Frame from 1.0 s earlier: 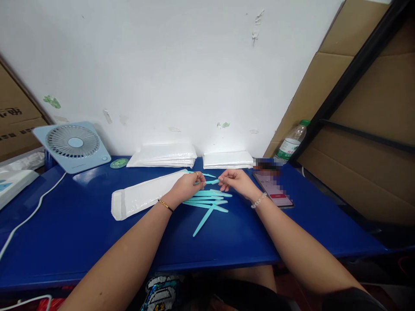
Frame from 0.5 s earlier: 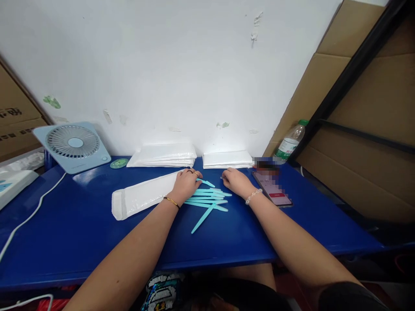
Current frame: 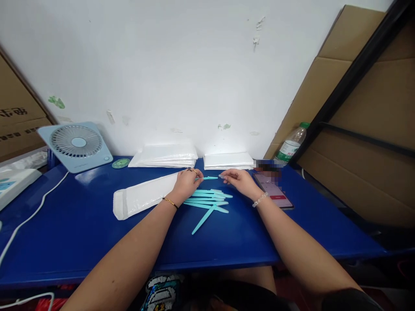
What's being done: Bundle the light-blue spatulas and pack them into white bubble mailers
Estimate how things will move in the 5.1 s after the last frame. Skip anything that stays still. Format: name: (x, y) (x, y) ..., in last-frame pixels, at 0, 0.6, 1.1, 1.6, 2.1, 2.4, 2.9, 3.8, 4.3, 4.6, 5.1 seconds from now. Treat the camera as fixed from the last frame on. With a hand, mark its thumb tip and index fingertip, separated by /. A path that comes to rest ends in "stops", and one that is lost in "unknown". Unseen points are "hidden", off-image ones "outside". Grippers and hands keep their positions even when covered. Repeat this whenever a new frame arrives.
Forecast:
bunch of light-blue spatulas: (208, 200) (208, 200) (213, 201) (217, 195) (218, 203) (228, 219) (257, 205) (251, 190) (252, 186) (268, 182) (258, 181)
white bubble mailer: (150, 194) (150, 194) (150, 194) (150, 194) (150, 194) (150, 194) (157, 192) (203, 195) (206, 201) (204, 199) (203, 200)
left hand: (202, 179)/(202, 180) (205, 181)/(204, 180) (210, 212)/(209, 197) (210, 202)/(211, 197) (236, 202)/(226, 206) (251, 243)/(230, 231) (173, 187)/(164, 177) (207, 226)/(205, 168) (211, 216)/(214, 181) (208, 205)/(210, 188) (213, 206)/(214, 186)
right hand: (225, 178)/(222, 176) (223, 180)/(218, 179) (223, 191)/(218, 191) (227, 200)/(222, 197) (216, 180)/(207, 173) (232, 226)/(216, 218) (247, 197)/(248, 200) (234, 188)/(249, 193) (238, 187)/(247, 189) (270, 166)/(268, 174) (261, 166)/(257, 172)

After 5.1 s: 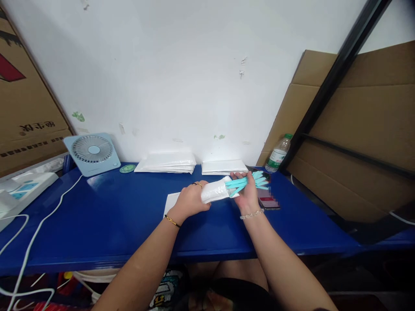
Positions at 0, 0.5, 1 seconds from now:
bunch of light-blue spatulas: (247, 183) (228, 163) hidden
white bubble mailer: (200, 196) (203, 183) (196, 186)
left hand: (208, 204)/(209, 187) (211, 190)/(208, 175) (199, 182)/(206, 166)
right hand: (248, 170)/(246, 175) (215, 159)/(214, 155) (208, 155)/(200, 147)

